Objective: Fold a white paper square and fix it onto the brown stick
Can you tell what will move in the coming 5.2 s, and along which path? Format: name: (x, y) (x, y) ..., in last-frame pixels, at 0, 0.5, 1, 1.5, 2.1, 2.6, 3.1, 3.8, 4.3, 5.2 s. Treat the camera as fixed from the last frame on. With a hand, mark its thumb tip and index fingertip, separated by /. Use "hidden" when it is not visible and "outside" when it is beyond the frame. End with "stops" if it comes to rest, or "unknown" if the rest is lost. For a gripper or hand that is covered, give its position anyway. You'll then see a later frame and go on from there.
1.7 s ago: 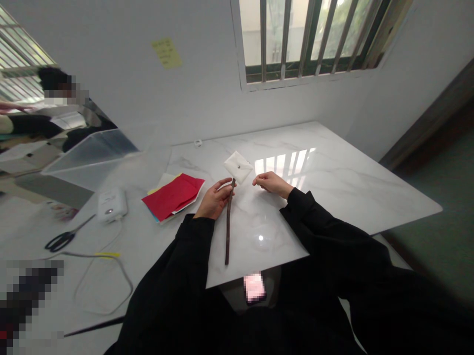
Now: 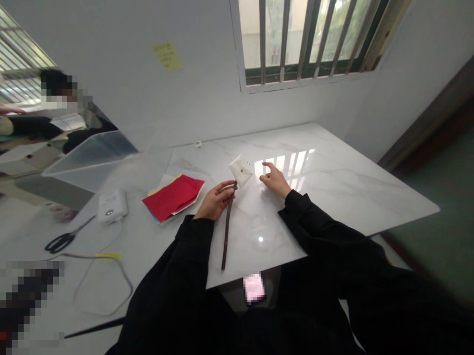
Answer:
right hand: (264, 178)/(261, 166) (258, 187)/(254, 192) (258, 184)/(255, 187) (262, 181)/(256, 177) (258, 179)/(257, 182) (263, 175)/(260, 186) (262, 175)/(262, 187) (265, 167)/(264, 182) (256, 186)/(251, 186) (254, 175)/(255, 186)

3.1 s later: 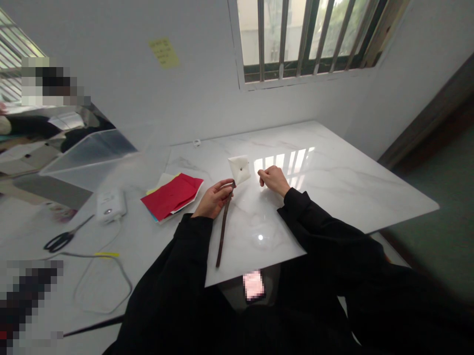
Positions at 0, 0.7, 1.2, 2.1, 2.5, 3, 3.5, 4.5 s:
right hand: (261, 173)/(260, 186) (263, 166)/(262, 181) (255, 184)/(250, 185) (253, 173)/(254, 185) stops

